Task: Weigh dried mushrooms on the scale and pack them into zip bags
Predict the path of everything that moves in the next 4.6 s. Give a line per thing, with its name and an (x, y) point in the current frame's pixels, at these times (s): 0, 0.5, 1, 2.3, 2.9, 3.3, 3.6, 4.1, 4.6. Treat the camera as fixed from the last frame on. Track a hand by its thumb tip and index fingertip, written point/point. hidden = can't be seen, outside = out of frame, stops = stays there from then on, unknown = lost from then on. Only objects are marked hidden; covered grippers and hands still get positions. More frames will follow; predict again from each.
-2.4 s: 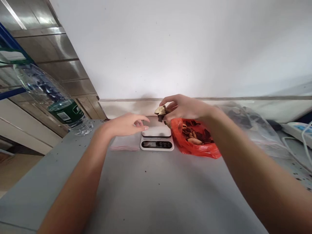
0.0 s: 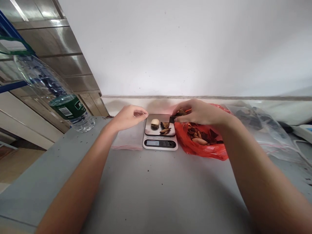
handful of dried mushroom pieces: (166, 127) (165, 125) (163, 125) (159, 128) (159, 128) (159, 128) (159, 128) (164, 124) (168, 119)
clear zip bag: (129, 138) (129, 138) (129, 138) (127, 138) (139, 119) (147, 120) (140, 120) (139, 124) (141, 124)
left hand: (148, 116)/(149, 119) (147, 116)/(149, 120) (146, 116)/(148, 119) (129, 142)/(129, 144) (142, 110)/(138, 109) (157, 140)/(159, 103) (151, 131)/(148, 109) (149, 135)/(149, 111) (153, 136)/(152, 111)
right hand: (178, 120)/(173, 121) (165, 123)/(164, 124) (161, 124)/(160, 121) (191, 120)/(188, 120) (151, 119)/(153, 125) (140, 120)/(158, 121) (156, 104)/(160, 110) (167, 132)/(160, 129) (170, 124)/(174, 126)

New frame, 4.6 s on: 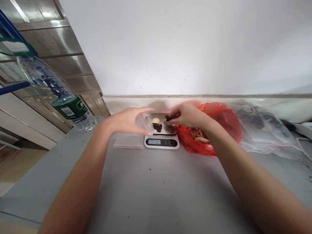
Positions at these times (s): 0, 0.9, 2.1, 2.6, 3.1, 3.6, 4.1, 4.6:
handful of dried mushroom pieces: (170, 118) (137, 131) (135, 137) (136, 136) (139, 136) (157, 139) (166, 129) (167, 128)
pale round mushroom piece: (156, 121) hidden (164, 118) hidden hidden hidden hidden hidden
clear zip bag: (142, 123) (143, 120) (145, 125) (144, 126) (145, 123) (159, 120) (167, 110) (167, 111)
left hand: (155, 135)/(154, 110) (159, 123)/(151, 96) (161, 133)/(158, 106) (165, 130)/(158, 102) (156, 128)/(154, 100) (161, 110)/(160, 87) (165, 109)/(156, 103) (167, 99)/(162, 109)
right hand: (171, 123)/(176, 125) (156, 107)/(155, 110) (160, 124)/(156, 118) (155, 125)/(148, 121) (162, 111)/(152, 111) (167, 101)/(175, 103) (179, 101)/(182, 83) unknown

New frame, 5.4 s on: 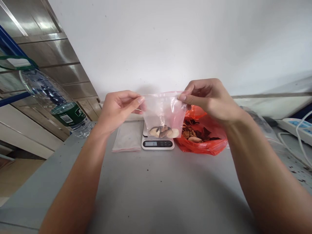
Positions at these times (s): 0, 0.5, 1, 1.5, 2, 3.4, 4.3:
handful of dried mushroom pieces: (163, 132) (159, 135) (158, 139) (158, 143) (157, 142) (172, 133) (247, 109)
clear zip bag: (163, 116) (162, 121) (164, 126) (164, 128) (165, 129) (202, 127) (255, 121)
left hand: (148, 98)/(145, 105) (156, 105)/(153, 110) (158, 108)/(158, 115) (159, 109)/(157, 114) (160, 108)/(157, 115) (181, 142)/(180, 131) (214, 137)/(208, 139)
right hand: (170, 100)/(187, 106) (168, 108)/(182, 112) (167, 113)/(176, 116) (163, 113)/(174, 118) (157, 115)/(174, 120) (207, 106)/(231, 116) (266, 125)/(243, 111)

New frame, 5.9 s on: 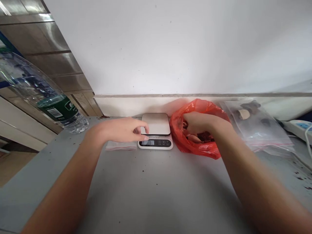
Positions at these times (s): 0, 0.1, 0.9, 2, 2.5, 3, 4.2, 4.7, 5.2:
handful of dried mushroom pieces: hidden (189, 128) (192, 127) (156, 125) stops
few brown dried mushroom pieces: hidden hidden hidden hidden hidden hidden (193, 124) (194, 121) (176, 119)
left hand: (147, 141)/(145, 139) (147, 140)/(145, 139) (144, 134)/(144, 130) (135, 132)/(136, 126) (137, 135)/(139, 130) (143, 138)/(144, 132) stops
right hand: (193, 137)/(187, 134) (199, 141)/(190, 135) (201, 134)/(196, 133) (161, 126)/(153, 125) (201, 136)/(199, 134) (200, 145)/(190, 132) (189, 131)/(191, 130) (195, 126)/(196, 127) unknown

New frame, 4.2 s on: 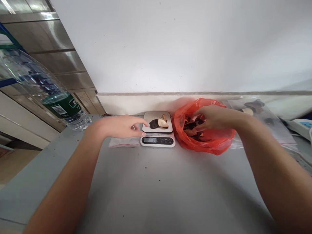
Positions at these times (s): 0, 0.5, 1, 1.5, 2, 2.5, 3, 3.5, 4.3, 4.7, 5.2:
few brown dried mushroom pieces: (196, 122) (197, 119) (179, 117) (163, 116) (165, 120) (165, 120) (165, 120) (165, 120) hidden hidden hidden
clear zip bag: (124, 141) (124, 141) (124, 141) (124, 141) (124, 141) (124, 141) (124, 141) (127, 134) (131, 121) (134, 118) (138, 121)
left hand: (147, 135)/(146, 129) (147, 136)/(147, 129) (146, 136)/(147, 129) (145, 136)/(146, 128) (145, 130)/(145, 128) (146, 131)/(147, 127) (141, 134)/(140, 132) unknown
right hand: (192, 129)/(194, 128) (198, 124)/(199, 125) unknown

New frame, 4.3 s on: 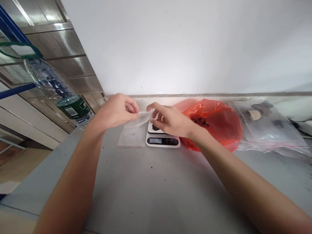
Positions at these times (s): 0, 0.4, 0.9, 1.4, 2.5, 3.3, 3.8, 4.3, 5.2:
handful of dried mushroom pieces: (156, 127) (156, 127) (156, 127) (162, 125) (164, 123) (165, 122) (165, 124) (164, 120) (157, 121)
clear zip bag: (139, 122) (141, 118) (146, 122) (133, 130) (136, 132) (139, 133) (141, 133) (140, 132) (143, 130)
left hand: (141, 116)/(137, 118) (147, 113)/(147, 102) (154, 133)/(149, 106) (145, 135)/(140, 113) (149, 139)/(145, 120) (152, 139)/(146, 126) (157, 138)/(148, 129) (155, 137)/(149, 127) (158, 131)/(153, 119)
right hand: (152, 122)/(144, 115) (152, 119)/(155, 126) (145, 112)/(159, 119) (155, 122)/(161, 119) (163, 128)/(159, 124) (163, 125)/(158, 120) (163, 121)/(161, 120) (160, 115)/(159, 117) (149, 120)/(155, 125)

